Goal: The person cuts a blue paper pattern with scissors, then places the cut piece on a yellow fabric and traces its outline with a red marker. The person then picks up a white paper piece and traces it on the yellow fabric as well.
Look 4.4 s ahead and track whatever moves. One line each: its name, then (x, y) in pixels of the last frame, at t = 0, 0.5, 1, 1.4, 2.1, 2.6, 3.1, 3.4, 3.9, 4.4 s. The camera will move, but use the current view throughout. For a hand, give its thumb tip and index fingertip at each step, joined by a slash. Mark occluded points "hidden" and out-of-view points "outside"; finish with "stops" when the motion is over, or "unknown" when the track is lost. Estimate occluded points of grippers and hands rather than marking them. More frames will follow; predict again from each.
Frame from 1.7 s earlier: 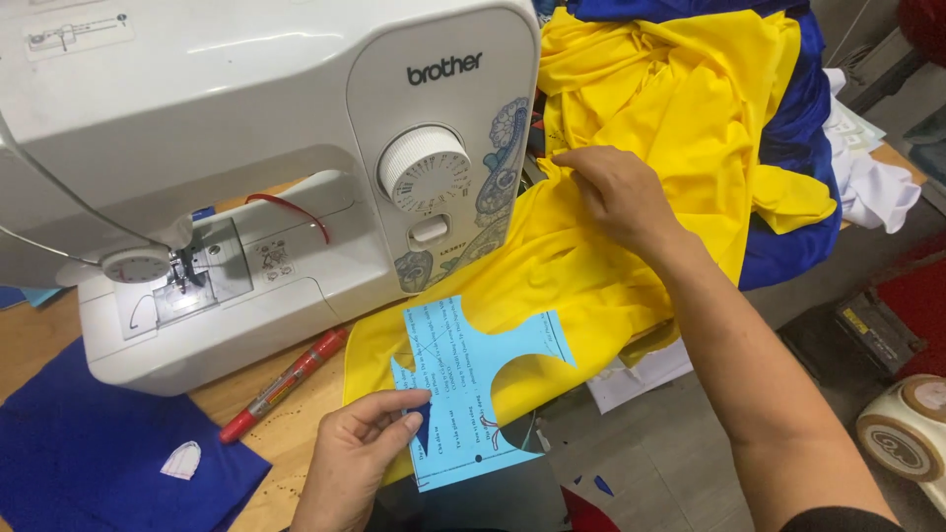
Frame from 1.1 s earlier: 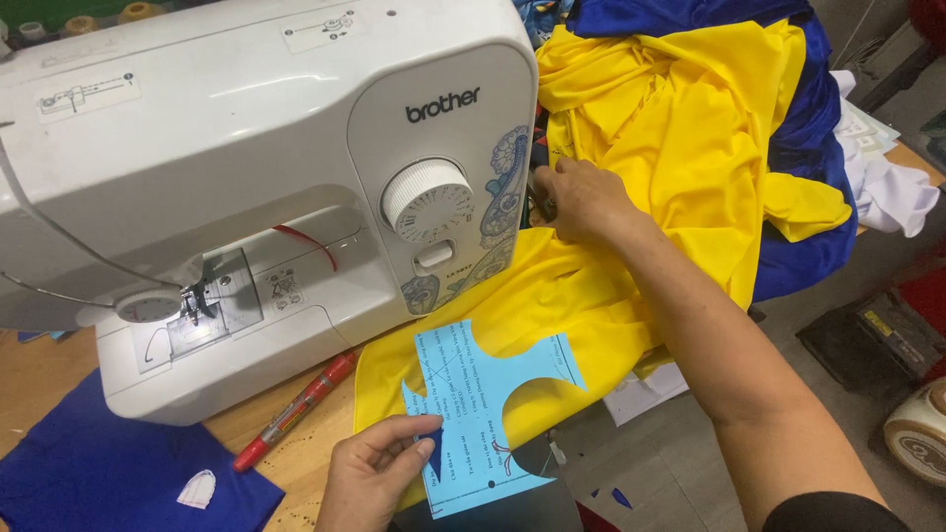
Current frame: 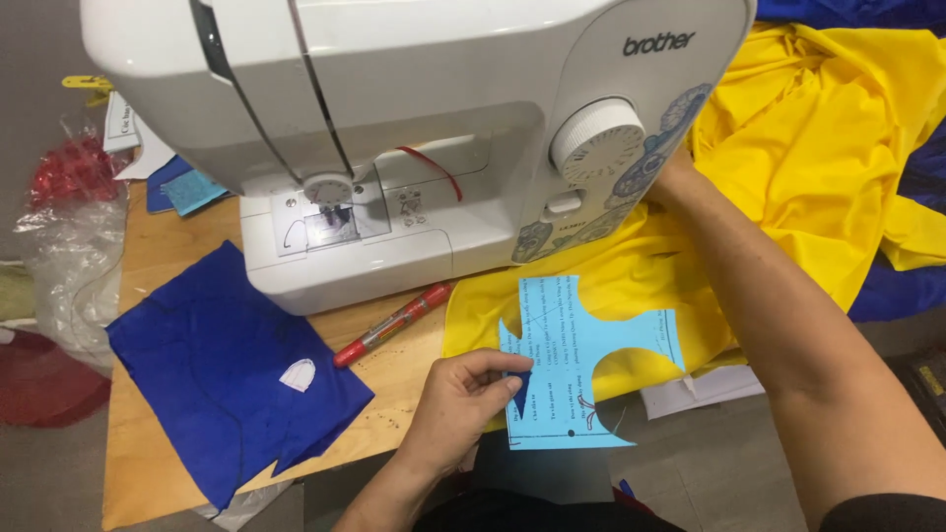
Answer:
light blue printed paper sheet: (569, 359) (564, 355) (563, 349) (573, 353) (600, 337) (643, 340) (653, 327) (651, 324) (682, 357) (633, 395)
small dark blue fabric piece: (520, 390) (517, 387) (521, 380) (529, 380) (555, 371) (599, 370) (608, 361) (609, 356) (634, 390) (577, 421)
metal scissors: hidden (689, 153) (795, 277) outside (622, 493) (635, 497) (622, 476) (623, 465) (669, 519) (705, 462)
left hand: (521, 383)/(533, 364) (518, 381)/(528, 360) (519, 377)/(528, 353) (534, 385)/(537, 353) (554, 374)/(559, 345) (601, 382)/(604, 355) (619, 369)/(615, 344) (617, 369)/(615, 341) (641, 405)/(640, 360) (584, 439)/(580, 387)
right hand: (603, 144)/(599, 148) (677, 138)/(683, 149) (842, 312)/(818, 248) outside (649, 505)/(587, 489) outside/(598, 486) (605, 516)/(589, 453) (608, 505)/(591, 449) outside/(631, 507) (753, 496)/(682, 499)

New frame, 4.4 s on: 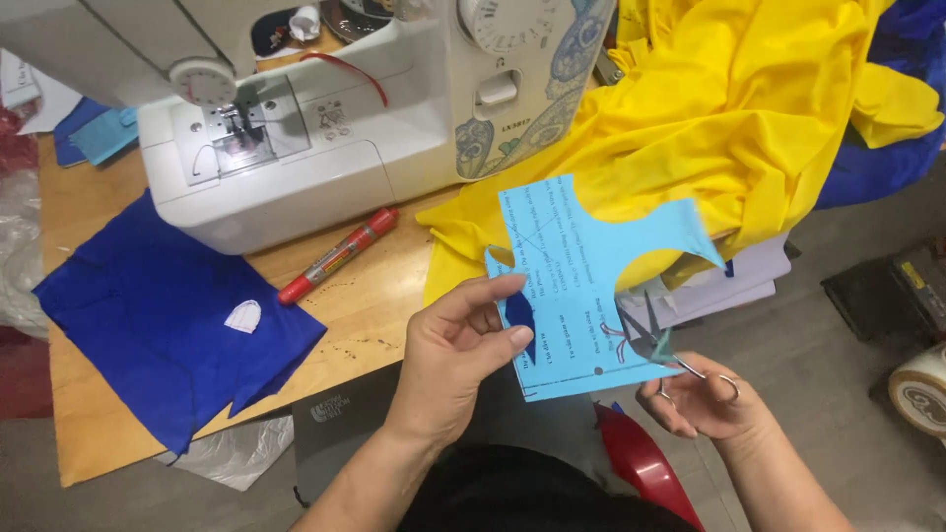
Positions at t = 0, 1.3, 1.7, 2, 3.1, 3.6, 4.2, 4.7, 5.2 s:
light blue printed paper sheet: (576, 284) (479, 234) (514, 291) (511, 358) (523, 463) (533, 489) (534, 489) outside outside
small dark blue fabric piece: (520, 318) (429, 311) (473, 352) (469, 415) outside outside outside outside outside
metal scissors: (668, 355) (599, 327) (537, 455) (527, 501) (662, 481) outside outside outside outside
left hand: (528, 335)/(521, 283) (438, 318)/(420, 274) (474, 360)/(471, 321) (456, 394)/(455, 369) (445, 531)/(439, 497) outside outside outside outside
right hand: (714, 380)/(648, 394) (585, 374)/(586, 369) (527, 521)/(508, 444) outside/(504, 495) (572, 493)/(607, 468) outside/(616, 517) outside/(616, 529) outside outside

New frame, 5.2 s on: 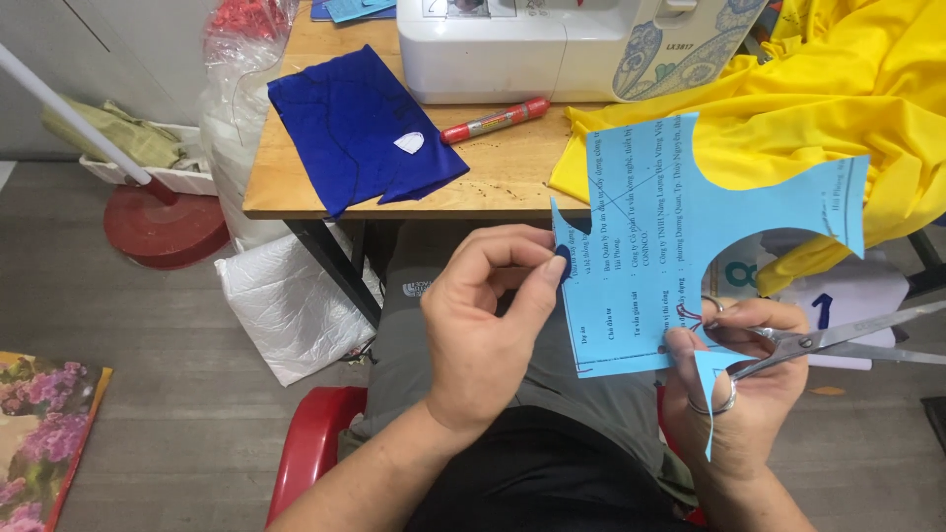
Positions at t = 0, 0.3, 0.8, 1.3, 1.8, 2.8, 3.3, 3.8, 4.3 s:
light blue printed paper sheet: (662, 236) (659, 239) (670, 239) (670, 241) (666, 240) (640, 371) (638, 379) (646, 364) (647, 369)
small dark blue fabric piece: (563, 263) (566, 272) (576, 268) (574, 259) (569, 255) (605, 330) (612, 331) (618, 314) (619, 318)
metal scissors: (794, 343) (791, 347) (799, 362) (790, 367) (785, 366) (674, 221) (689, 211) (693, 203) (698, 197)
left hand: (557, 266)/(551, 263) (562, 265)/(553, 261) (567, 261)/(528, 224) (565, 246)/(522, 208) (565, 244)/(521, 204) (616, 326)/(603, 276) (623, 323)/(610, 282) (620, 333)/(607, 281) (624, 317)/(615, 288)
right hand: (676, 335)/(728, 322) (675, 337)/(725, 326) (678, 344)/(736, 331) (674, 341)/(730, 334) (669, 339)/(724, 333) (644, 300)/(640, 250) (644, 300)/(640, 255) (644, 293)/(652, 246) (641, 293)/(656, 245)

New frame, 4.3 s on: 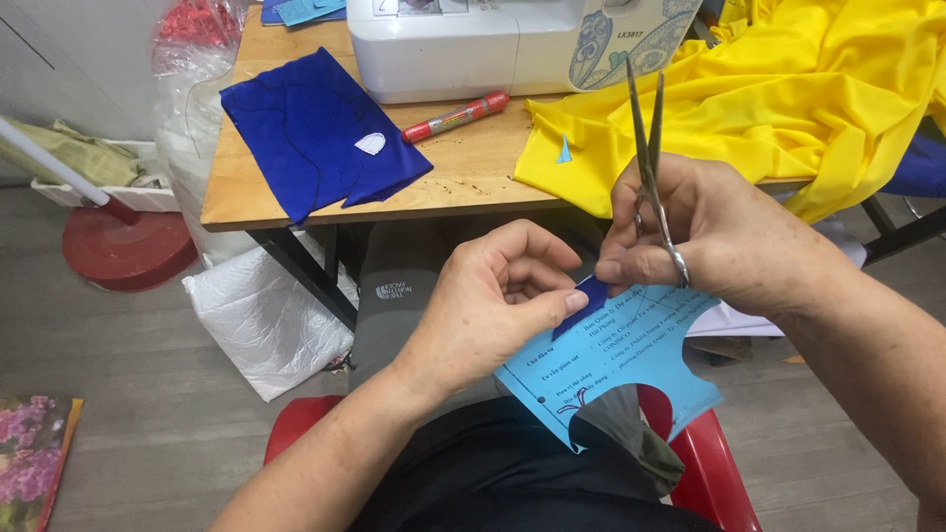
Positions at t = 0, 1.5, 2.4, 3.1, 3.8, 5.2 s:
light blue printed paper sheet: (613, 349) (597, 351) (596, 152) (556, 152) (547, 161) (530, 131)
small dark blue fabric piece: (584, 301) (552, 316) (525, 193) (528, 229) (529, 234) (501, 198)
metal scissors: (650, 177) (592, 198) (586, 366) (561, 298) (564, 289) (595, 324)
left hand: (586, 299)/(576, 272) (540, 326)/(565, 311) (485, 232)/(517, 181) (500, 294)/(515, 227) (502, 299)/(516, 234) (483, 230)/(490, 193)
right hand: (604, 275)/(615, 227) (568, 281)/(566, 233) (555, 430)/(552, 364) (514, 349)/(518, 321) (515, 342)/(518, 323) (587, 389)/(577, 374)

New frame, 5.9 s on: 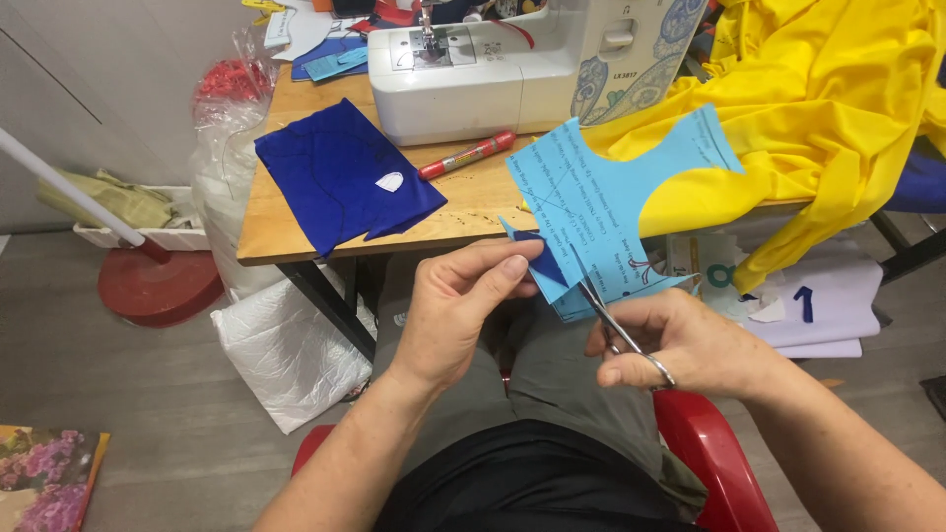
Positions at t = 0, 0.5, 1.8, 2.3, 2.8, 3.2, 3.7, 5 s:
small dark blue fabric piece: (541, 259) (538, 263) (543, 260) (546, 259) (548, 259) (542, 260) (547, 264) (559, 266)
metal scissors: (609, 319) (592, 322) (595, 317) (596, 317) (595, 317) (588, 316) stops
left hand: (524, 264)/(538, 246) (521, 263)/(537, 246) (521, 265)/(539, 243) (524, 265)/(539, 241) (530, 268)/(540, 244) (534, 267)/(537, 244) (540, 270)/(538, 254) (552, 273)/(550, 244)
right hand: (597, 377)/(602, 360) (575, 390)/(585, 364) (573, 376)/(590, 365) (572, 371)/(592, 365) (572, 367)/(594, 363) (570, 368)/(594, 364) (567, 366)/(588, 360) (555, 356)/(572, 355)

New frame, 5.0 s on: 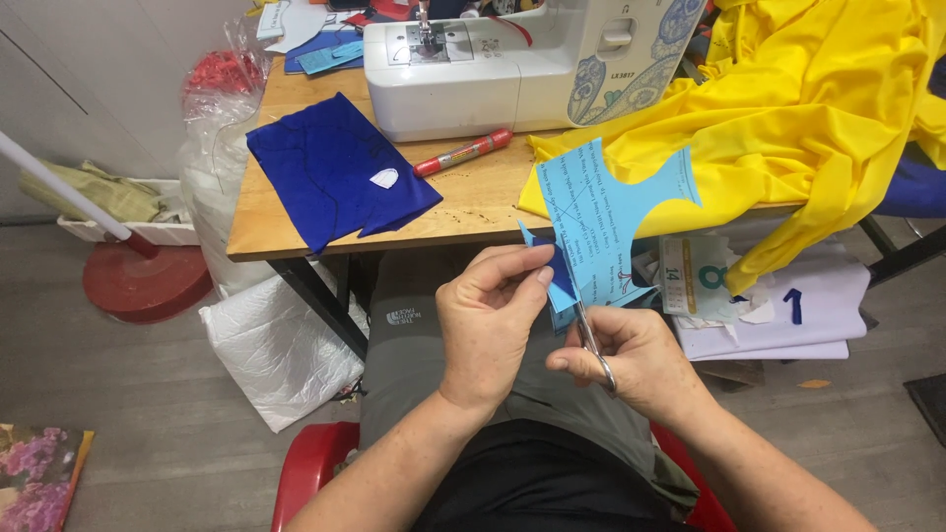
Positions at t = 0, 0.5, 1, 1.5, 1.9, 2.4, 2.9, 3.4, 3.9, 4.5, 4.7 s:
light blue printed paper sheet: (602, 217) (603, 217) (659, 241) (663, 247) (662, 255) (661, 248) (633, 247) (600, 255) stops
small dark blue fabric piece: (557, 266) (560, 267) (571, 276) (570, 281) (570, 281) (568, 280) (568, 279) (586, 295) (603, 309) (599, 297) (591, 301)
metal scissors: (584, 321) (586, 320) (610, 310) (612, 311) (612, 312) (609, 310) (606, 312) (697, 263) (702, 266) (695, 266) (684, 274)
left hand: (549, 272)/(548, 244) (551, 270)/(552, 242) (559, 278)/(567, 251) (559, 282)/(569, 255) (559, 286)/(573, 259) (558, 281)/(572, 253) (558, 279)/(568, 250) (576, 298)/(578, 273) (593, 315)/(577, 302) (597, 294)/(585, 279) (592, 292)/(588, 286)
right hand: (551, 356)/(568, 356) (550, 352)/(567, 353) (601, 378)/(609, 360) (606, 382)/(608, 363) (598, 381)/(609, 365) (585, 374)/(598, 364) (583, 371)/(598, 363) (611, 311)/(628, 261) (611, 317)/(637, 284) (601, 298)/(638, 275) (595, 301)/(627, 275)

